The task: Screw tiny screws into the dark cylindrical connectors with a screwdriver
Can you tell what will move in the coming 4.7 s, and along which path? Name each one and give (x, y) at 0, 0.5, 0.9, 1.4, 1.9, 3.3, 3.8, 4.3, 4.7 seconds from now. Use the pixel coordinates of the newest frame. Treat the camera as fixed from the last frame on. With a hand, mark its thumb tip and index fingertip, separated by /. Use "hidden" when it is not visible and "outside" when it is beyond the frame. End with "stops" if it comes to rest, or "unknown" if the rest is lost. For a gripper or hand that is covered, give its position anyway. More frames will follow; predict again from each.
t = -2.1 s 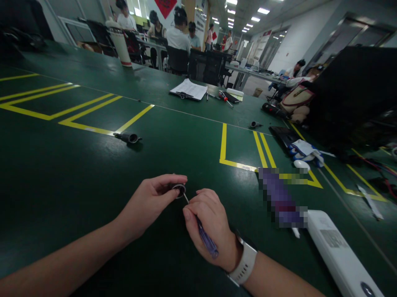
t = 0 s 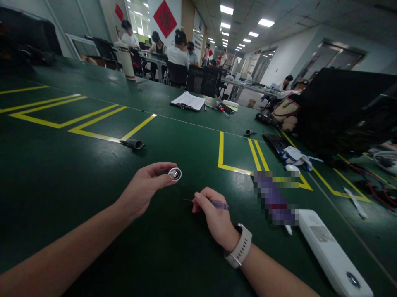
purple-handled screwdriver: (208, 203) (211, 209) (208, 215) (205, 220) (213, 198) (203, 200) (217, 183) (215, 189) (213, 193)
dark cylindrical connector: (174, 174) (184, 188) (184, 192) (182, 192) (176, 177) (176, 177) (185, 168) (186, 175) (189, 183)
left hand: (178, 175)/(177, 166) (188, 189)/(192, 179) (188, 191)/(192, 182) (185, 190)/(192, 184) (181, 186)/(184, 169) (183, 180)/(179, 176) (195, 171)/(188, 171) (196, 174)/(190, 177) (192, 179)/(191, 185)
right hand: (197, 193)/(195, 208) (199, 198)/(193, 205) (195, 202)/(191, 211) (192, 207)/(188, 216) (204, 186)/(198, 198) (195, 201)/(194, 200) (209, 182)/(204, 182) (210, 184)/(203, 188) (206, 190)/(200, 194)

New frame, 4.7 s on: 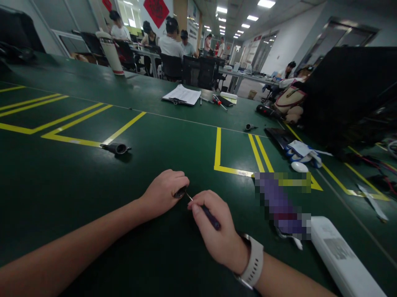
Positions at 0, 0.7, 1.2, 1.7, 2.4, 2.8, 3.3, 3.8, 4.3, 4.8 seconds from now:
purple-handled screwdriver: (205, 211) (205, 196) (205, 195) (205, 197) (213, 197) (208, 202) (202, 194) (206, 194) (209, 195) (216, 198)
dark cylindrical connector: (180, 192) (179, 193) (179, 193) (177, 190) (177, 185) (177, 187) (175, 183) (178, 190) (178, 189) (177, 187)
left hand: (183, 188)/(182, 194) (184, 190)/(184, 195) (184, 189)/(182, 195) (180, 187)/(181, 193) (185, 186)/(185, 180) (188, 188)/(182, 189) (190, 184)/(180, 187) (189, 188)/(182, 194) (188, 189)/(182, 192) (188, 189)/(183, 190)
right hand: (196, 207)/(188, 212) (207, 192)/(199, 200) (206, 191)/(199, 199) (208, 191)/(203, 199) (210, 192)/(203, 199) (201, 199)/(192, 206) (203, 190)/(197, 194) (208, 187)/(203, 193) (212, 189)/(207, 197) (208, 189)/(204, 201)

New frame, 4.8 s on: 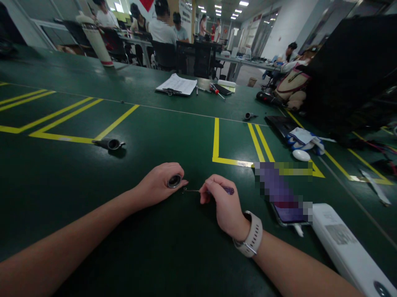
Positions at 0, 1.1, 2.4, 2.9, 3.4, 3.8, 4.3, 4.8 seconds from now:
purple-handled screwdriver: (213, 191) (204, 197) (204, 187) (217, 188) (215, 187) (218, 185) (214, 177) (215, 177)
dark cylindrical connector: (174, 181) (174, 181) (176, 183) (177, 184) (175, 183) (177, 186) (181, 192) (169, 177)
left hand: (186, 183)/(180, 183) (185, 181)/(179, 183) (186, 180)/(180, 185) (184, 180)/(181, 185) (186, 186)/(186, 185) (186, 189)/(188, 188) (192, 205)/(190, 192) (196, 198)/(197, 198)
right hand: (205, 182)/(201, 194) (194, 192)/(186, 198) (204, 178)/(199, 186) (213, 176)/(212, 191) (209, 176)/(207, 190) (215, 172)/(213, 187) (206, 177)/(206, 176) (207, 177)/(207, 175)

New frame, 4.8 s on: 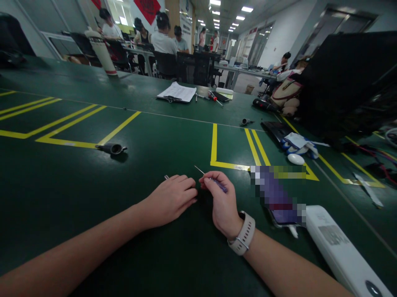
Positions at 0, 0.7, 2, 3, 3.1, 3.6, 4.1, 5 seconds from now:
purple-handled screwdriver: (213, 180) (209, 183) hidden (204, 176) (202, 174) (194, 213) (197, 192) (200, 195)
dark cylindrical connector: (169, 179) hidden (117, 168) (103, 169) stops
dark cylindrical connector: (246, 122) (246, 122) hidden (177, 188) (172, 187) (171, 192) stops
left hand: (195, 201)/(196, 200) (131, 169)/(131, 169) (124, 170)/(131, 160) (180, 197)/(185, 183) (180, 196)/(179, 183) (180, 191)/(174, 194) stops
right hand: (205, 180)/(205, 178) (200, 182)/(199, 180) (236, 116)/(236, 115) (200, 173)/(194, 173) (209, 171)/(197, 175) (181, 208)/(173, 220) (198, 179)/(190, 195) (196, 184)/(187, 199)

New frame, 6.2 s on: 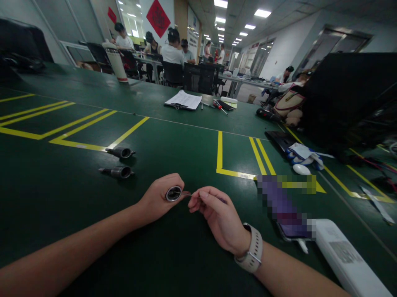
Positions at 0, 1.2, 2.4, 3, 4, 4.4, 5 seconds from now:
purple-handled screwdriver: (207, 197) (205, 205) (204, 197) (202, 196) (202, 199) (211, 202) (204, 199)
right hand: (200, 194)/(195, 198) (197, 199)/(191, 205) (203, 192)/(196, 197) (203, 191)/(197, 195) (199, 195)/(194, 203) (202, 196)/(195, 206) (203, 192)/(196, 199)

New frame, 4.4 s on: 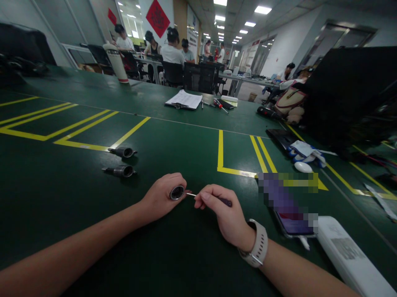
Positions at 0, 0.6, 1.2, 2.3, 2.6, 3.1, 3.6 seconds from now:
right hand: (203, 193)/(196, 203) (203, 190)/(197, 196) (201, 192)/(196, 203) (198, 199)/(196, 211) (200, 194)/(197, 205) (203, 192)/(198, 201) (203, 192)/(198, 202)

